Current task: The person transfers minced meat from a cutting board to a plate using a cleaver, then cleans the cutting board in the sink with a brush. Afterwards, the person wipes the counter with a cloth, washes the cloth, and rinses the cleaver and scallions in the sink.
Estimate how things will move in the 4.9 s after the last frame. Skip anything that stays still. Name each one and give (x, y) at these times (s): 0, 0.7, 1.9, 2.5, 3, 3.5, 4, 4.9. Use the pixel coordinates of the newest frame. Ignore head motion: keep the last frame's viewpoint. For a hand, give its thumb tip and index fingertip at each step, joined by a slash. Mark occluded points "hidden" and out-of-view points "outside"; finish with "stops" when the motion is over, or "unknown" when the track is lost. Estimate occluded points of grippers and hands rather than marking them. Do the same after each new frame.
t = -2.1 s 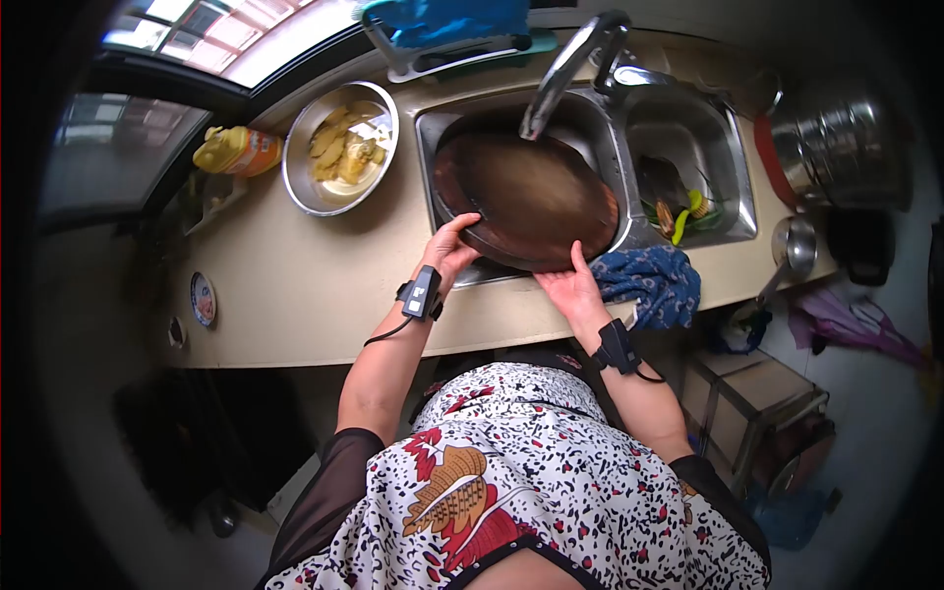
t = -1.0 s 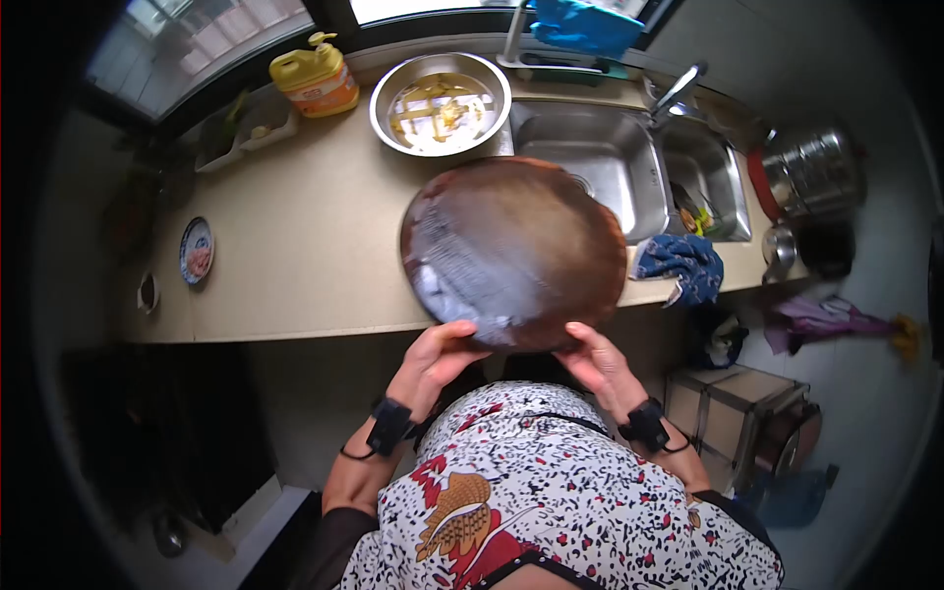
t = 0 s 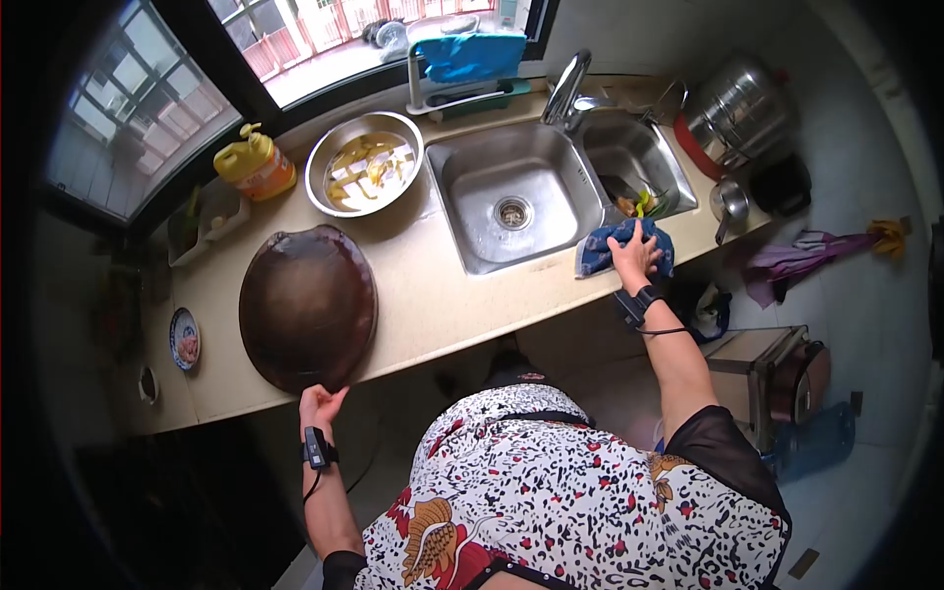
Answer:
dark blue patterned cloth: (622, 248) (555, 239) (443, 185) (522, 220) (527, 205) (527, 186) (527, 135) (472, 141)
white and teal rack with bright blue towel: (469, 72) (469, 72) (469, 72) (469, 72) (469, 72) (469, 72) (463, 76) (458, 43)
left hand: (324, 392)/(315, 398) (375, 224)/(386, 238) (369, 198)/(390, 205) (513, 205)/(514, 208) (518, 173)/(506, 188) (525, 151)/(531, 155) (451, 106)/(454, 94) (456, 83)/(457, 62)
right hand: (610, 242)/(640, 221) (558, 223)/(556, 210) (442, 204)/(436, 199) (562, 154)/(564, 161) (610, 100)/(612, 100) (533, 178)/(528, 178) (522, 121)/(542, 103) (442, 132)/(428, 124)

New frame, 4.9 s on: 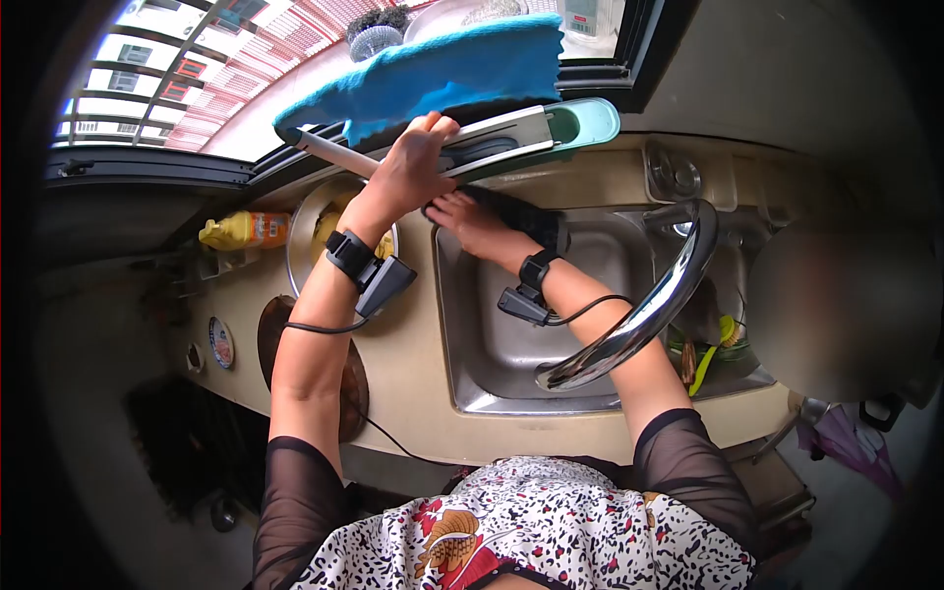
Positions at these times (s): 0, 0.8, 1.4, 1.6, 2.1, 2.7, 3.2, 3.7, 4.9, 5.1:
dark blue patterned cloth: (504, 220) (549, 303) (543, 339) (542, 358) (515, 363) (534, 379) (552, 347) (543, 359) (551, 349) (547, 345)
white and teal rack with bright blue towel: (443, 106) (472, 162) (471, 191) stops
chrome faucet lever handle: (671, 217) (671, 217) (671, 217) (671, 217) (697, 242) (696, 265) stops
left hand: (450, 175)/(455, 131) (467, 203)/(464, 172) (538, 352)/(539, 330) (522, 349)/(515, 345) (489, 376)/(474, 364) (520, 368)/(532, 360) (536, 336)/(542, 337) (532, 337)/(531, 341) (549, 330)/(547, 332) (522, 318)/(526, 322)
right hand: (449, 222)/(429, 208) (554, 326)/(549, 307) (561, 327)/(551, 311) (677, 269)/(682, 253) (684, 267)/(688, 242) (556, 404)/(543, 376) (585, 320)/(553, 331) (544, 320)/(530, 327) (548, 306)/(536, 319) (555, 319)/(539, 322)

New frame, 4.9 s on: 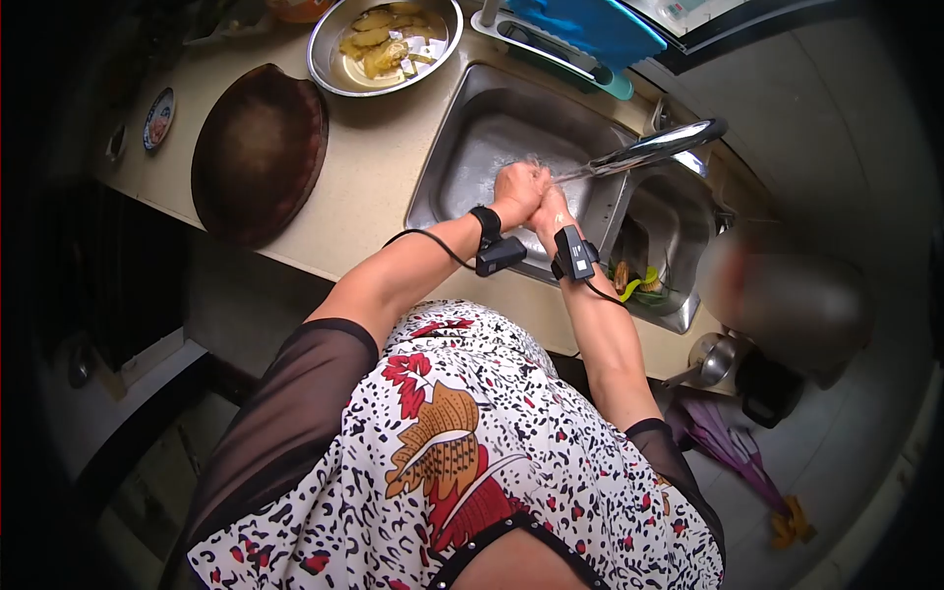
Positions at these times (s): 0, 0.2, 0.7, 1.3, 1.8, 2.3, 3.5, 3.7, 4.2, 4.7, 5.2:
dark blue patterned cloth: (531, 199) (527, 195) (538, 206) (516, 208) (528, 202) (516, 203) (510, 196) (511, 204) (496, 193) (521, 205) (524, 201)
left hand: (548, 173)/(538, 179) (519, 160)/(518, 168) (549, 178)/(551, 196) (491, 181)/(490, 162) (539, 178)/(522, 192) (512, 194)/(518, 185) (496, 187)/(500, 175) (501, 201)/(521, 182) (561, 199)/(551, 200) (528, 168)/(521, 176) (534, 189)/(533, 176)
right hand: (539, 166)/(525, 170) (544, 176)/(530, 172) (555, 185)/(532, 182) (542, 199)/(528, 194) (538, 180)/(521, 184) (539, 189)/(522, 184) (537, 205)/(534, 191) (529, 206)/(516, 189) (537, 183)/(522, 179) (536, 185)/(522, 183) (548, 177)/(519, 185)

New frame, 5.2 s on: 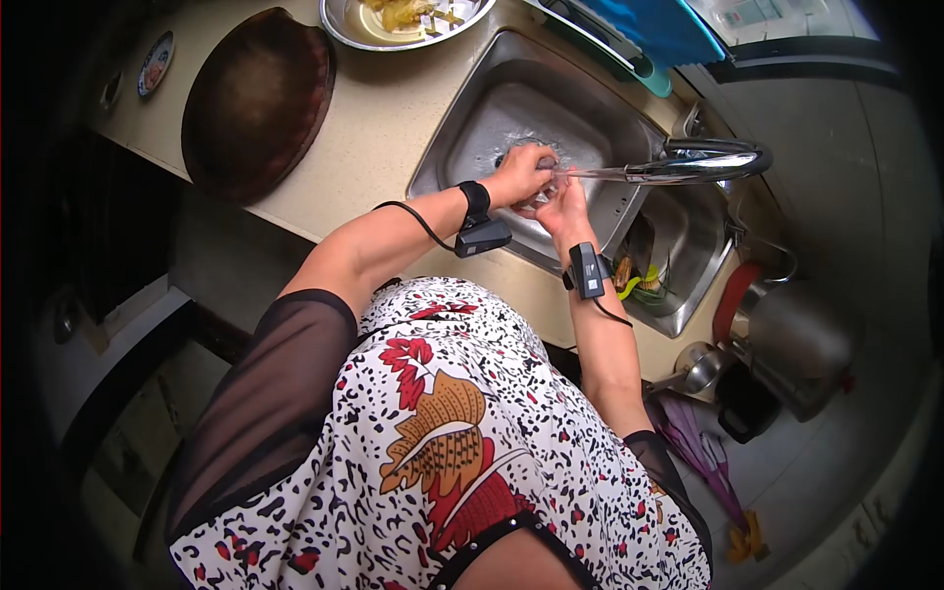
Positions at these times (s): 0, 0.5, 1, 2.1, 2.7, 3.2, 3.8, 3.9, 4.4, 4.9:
left hand: (554, 175)/(555, 161) (559, 166)/(552, 167) (527, 178)/(530, 164) (535, 163)/(545, 134) (583, 190)/(574, 189) (537, 160)/(524, 136) (547, 181)/(533, 178) (556, 184)/(546, 179) (546, 162)/(538, 159) (554, 171)/(539, 152)
right hand: (571, 165)/(539, 167) (554, 157)/(536, 159) (568, 170)/(560, 167) (576, 178)/(572, 167) (557, 172)/(528, 173) (539, 172)/(530, 178) (576, 176)/(572, 175) (569, 172)/(546, 172) (540, 170)/(528, 165) (583, 178)/(573, 172)

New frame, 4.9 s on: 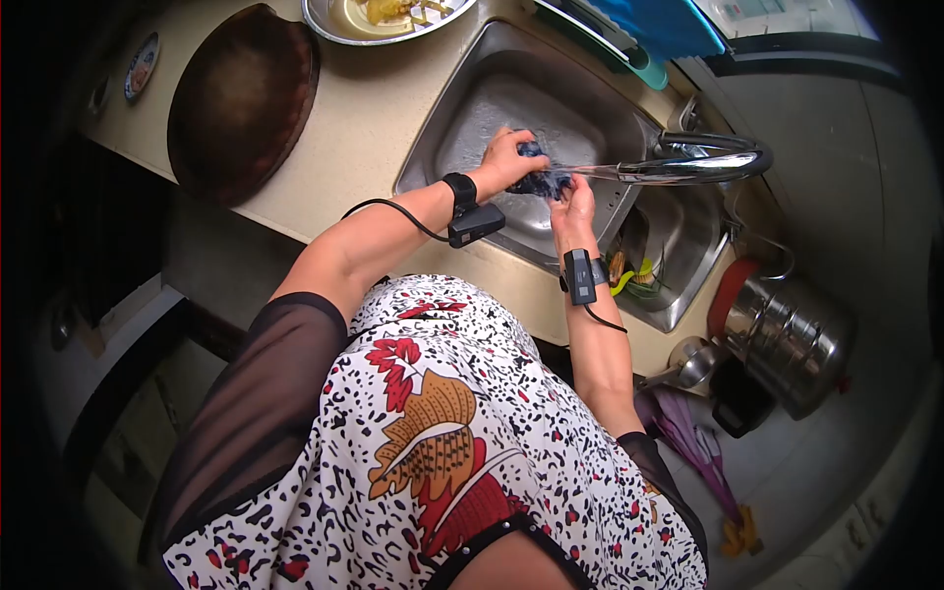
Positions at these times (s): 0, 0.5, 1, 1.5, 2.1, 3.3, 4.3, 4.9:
dark blue patterned cloth: (538, 174) (528, 185) (518, 162) (537, 177) (556, 187) (549, 183) (538, 182) (521, 188)
chrome faucet lever handle: hidden hidden (725, 181) (725, 181) (725, 181) (725, 181) (708, 168) (705, 165)
left hand: (546, 164)/(531, 145) (541, 161)/(534, 162) (500, 181)/(494, 177) (530, 174)/(548, 146) (512, 177)/(520, 164) (529, 168)/(523, 157) (547, 185)/(547, 174) (531, 184)/(535, 177)
right hand: (576, 171)/(565, 165) (535, 156)/(520, 155) (536, 156)/(537, 154) (566, 151)/(553, 170) (588, 177)/(596, 182) (605, 168)/(599, 160) (712, 169)/(690, 165) (676, 166)/(627, 162)

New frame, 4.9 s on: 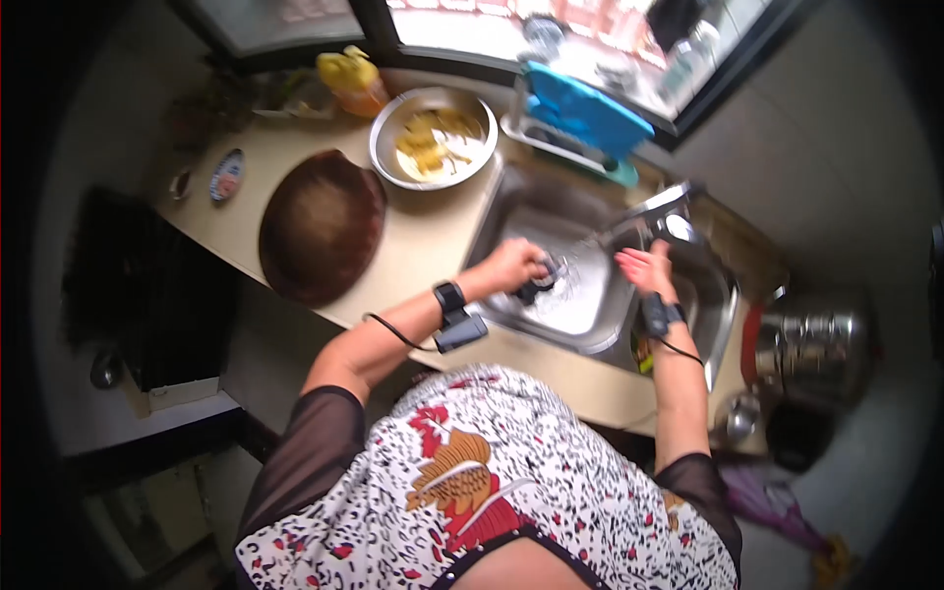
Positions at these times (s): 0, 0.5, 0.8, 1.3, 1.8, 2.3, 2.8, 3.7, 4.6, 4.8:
left hand: (543, 276)/(545, 271) (549, 262)/(555, 269) (536, 255)/(541, 263) (507, 232)/(549, 249) (551, 246)/(541, 247) (544, 233)/(535, 234) (496, 231)/(545, 217) (546, 241)/(539, 247) (509, 207)/(552, 217) (528, 238)/(532, 255)
right hand: (661, 239)/(624, 251) (550, 267)/(539, 270) (566, 260)/(535, 269) (562, 271)/(531, 270) (524, 290)/(526, 289) (528, 288)/(548, 267) (556, 264)/(526, 268) (525, 282)/(547, 267) (556, 265)/(527, 278) (563, 265)/(538, 276)

